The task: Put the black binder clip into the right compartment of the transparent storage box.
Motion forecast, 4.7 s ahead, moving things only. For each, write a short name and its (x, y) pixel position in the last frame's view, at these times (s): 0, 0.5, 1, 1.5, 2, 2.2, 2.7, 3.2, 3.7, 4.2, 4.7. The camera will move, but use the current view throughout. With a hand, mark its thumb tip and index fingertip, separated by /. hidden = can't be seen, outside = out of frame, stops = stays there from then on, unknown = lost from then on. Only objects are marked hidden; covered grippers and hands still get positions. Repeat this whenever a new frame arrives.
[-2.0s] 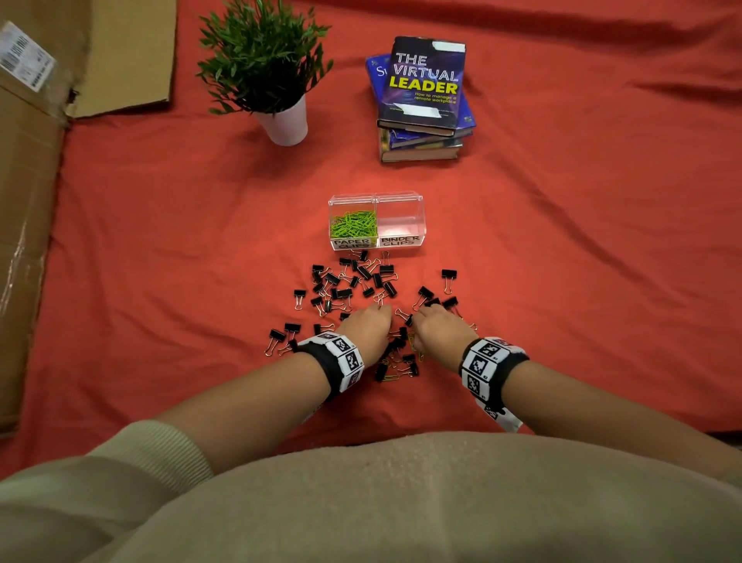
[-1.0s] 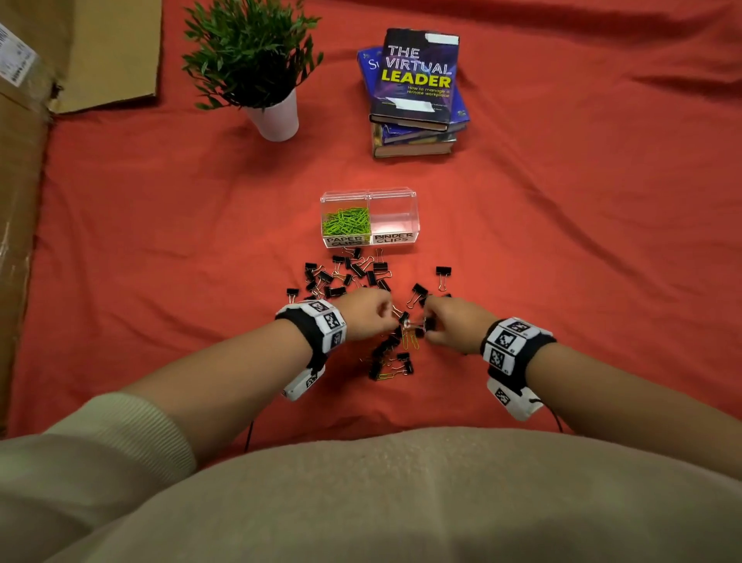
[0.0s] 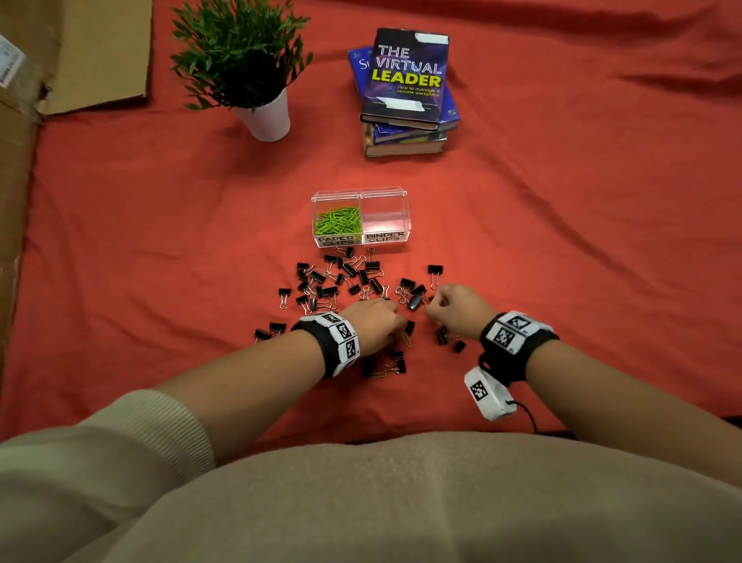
bunch of green paper clips: hidden hidden hidden (402, 335) hidden hidden hidden hidden (343, 211) hidden hidden
left hand: (393, 334)/(398, 327) (366, 294)/(369, 298) (365, 349)/(361, 337) (362, 326)/(362, 321) (354, 341)/(351, 337) (348, 325)/(345, 326) (361, 338)/(361, 344) (363, 357)/(362, 344) (347, 314)/(342, 317) (346, 210)/(341, 205) (337, 243)/(341, 239)
right hand: (430, 309)/(435, 313) (406, 339)/(429, 343) (405, 330)/(414, 332) (389, 355)/(395, 352) (370, 366)/(380, 351) (365, 366)/(374, 348) (384, 344)/(392, 332) (391, 335)/(394, 337) (345, 206)/(346, 215) (371, 274)/(365, 263) (360, 300)/(357, 273)

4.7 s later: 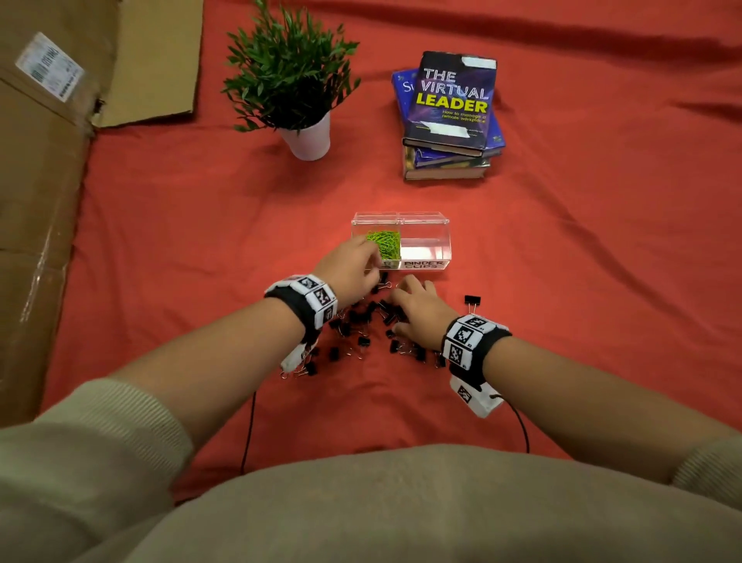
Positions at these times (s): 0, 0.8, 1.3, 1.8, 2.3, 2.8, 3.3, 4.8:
bunch of black binder clips: hidden (416, 319) (424, 248) stops
left hand: (375, 270)/(379, 266) (387, 314)/(383, 305) (392, 333)/(402, 309) (396, 338)/(400, 320) (399, 339)/(396, 321) (416, 253)/(424, 239) (400, 338)/(412, 320) (392, 335)/(397, 314)
right hand: (394, 328)/(392, 300) (416, 324)/(413, 319) (425, 249)/(424, 245) (451, 345)/(432, 305) (444, 342)/(441, 315) (452, 323)/(450, 301) (426, 247)/(421, 222) (444, 323)/(425, 308)

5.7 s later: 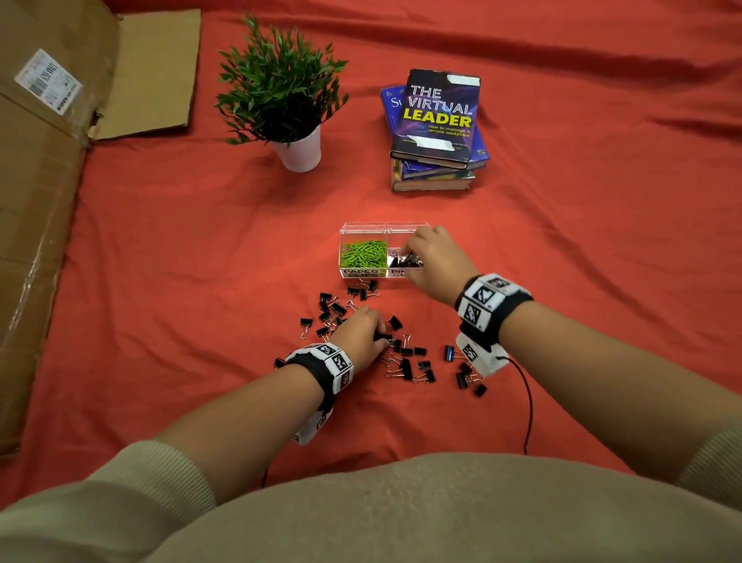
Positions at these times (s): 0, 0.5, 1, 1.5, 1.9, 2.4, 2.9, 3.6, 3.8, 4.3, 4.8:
left hand: (386, 341)/(382, 334) (383, 340)/(380, 338) (366, 315)/(367, 311) (400, 251)/(407, 250) (382, 316)/(385, 313) (382, 358)/(384, 344) (387, 367)/(397, 353) (401, 259)/(407, 256) (403, 248)/(410, 245) (314, 293)/(319, 286) (347, 323)/(347, 311)
right hand: (408, 272)/(404, 255) (410, 339)/(404, 323) (405, 342)/(399, 333) (430, 271)/(429, 267) (417, 261)/(413, 247) (436, 353)/(423, 343) (421, 360)/(409, 351) (427, 297)/(426, 294) (429, 257)/(427, 253) (376, 278)/(369, 275) (385, 320)/(366, 303)

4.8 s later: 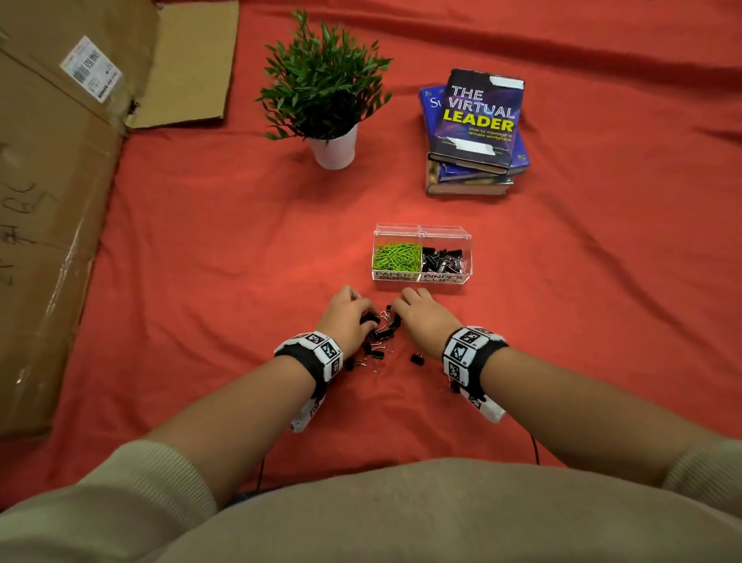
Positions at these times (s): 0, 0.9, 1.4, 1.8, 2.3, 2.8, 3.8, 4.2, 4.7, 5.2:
left hand: (376, 325)/(376, 313) (368, 324)/(370, 313) (367, 322)/(371, 313) (381, 290)/(386, 285) (451, 249)/(455, 238) (406, 281)/(413, 278) (348, 328)/(354, 311) (343, 342)/(352, 319) (344, 341)/(349, 324) (341, 344)/(347, 331)
right hand: (415, 324)/(397, 306) (406, 326)/(391, 315) (442, 262)/(440, 259) (399, 332)/(395, 324) (455, 309)/(452, 304) (440, 280)/(436, 273) (395, 354)/(389, 343) (431, 287)/(430, 281) (381, 345)/(367, 331) (386, 361)/(378, 353)

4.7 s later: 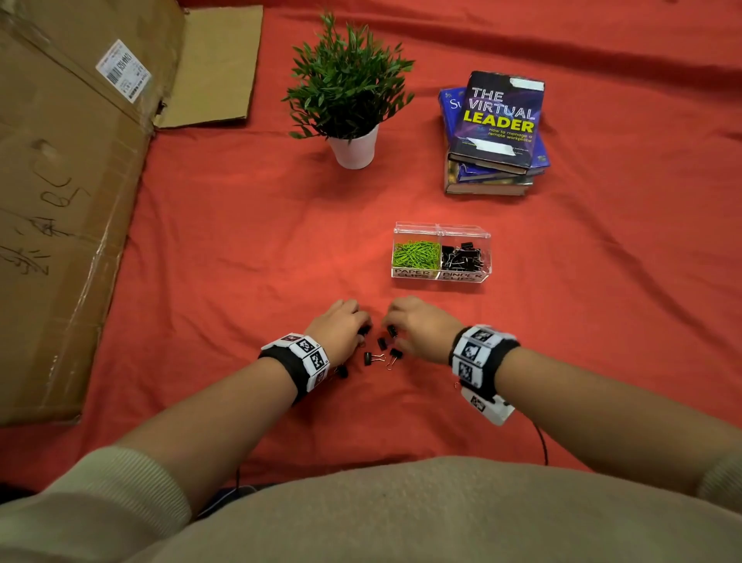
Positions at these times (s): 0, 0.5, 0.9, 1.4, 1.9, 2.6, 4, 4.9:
left hand: (363, 337)/(368, 320) (359, 339)/(366, 326) (364, 336)/(363, 326) (375, 332)/(377, 321) (460, 258)/(460, 249) (397, 279)/(390, 281) (331, 356)/(339, 355) (346, 331)/(345, 328)
right hand: (400, 340)/(386, 326) (404, 356)/(396, 349) (451, 275)/(448, 270) (408, 355)/(403, 344) (485, 286)/(483, 282) (444, 278)/(441, 274) (369, 331)/(367, 321) (368, 352)/(367, 344)

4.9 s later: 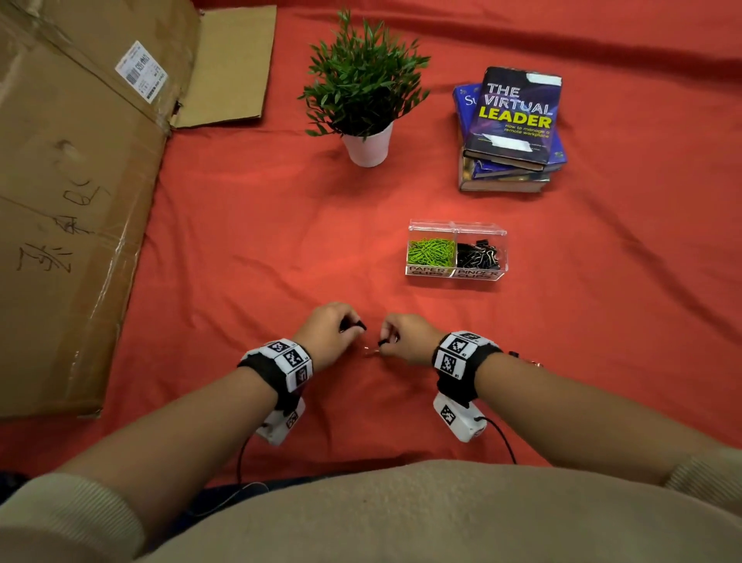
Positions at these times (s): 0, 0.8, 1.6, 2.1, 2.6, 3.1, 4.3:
black binder clip with blue sheen: (515, 358) (515, 358) (516, 358) (535, 377) (543, 354) (498, 233) hidden
black binder clip: (490, 381) (490, 381) (490, 381) (499, 370) (502, 374) (477, 302) hidden
left hand: (362, 328)/(360, 326) (466, 248)/(471, 241) (476, 365)/(486, 362) (490, 370)/(495, 351) (504, 378)/(502, 362) (483, 307)/(476, 298) (514, 348)/(515, 337)
right hand: (383, 349)/(382, 342) (502, 229)/(498, 234) (518, 366)/(508, 356) (542, 387)/(524, 374) (536, 361)/(530, 359) (488, 240)/(483, 240) (534, 368)/(539, 361)

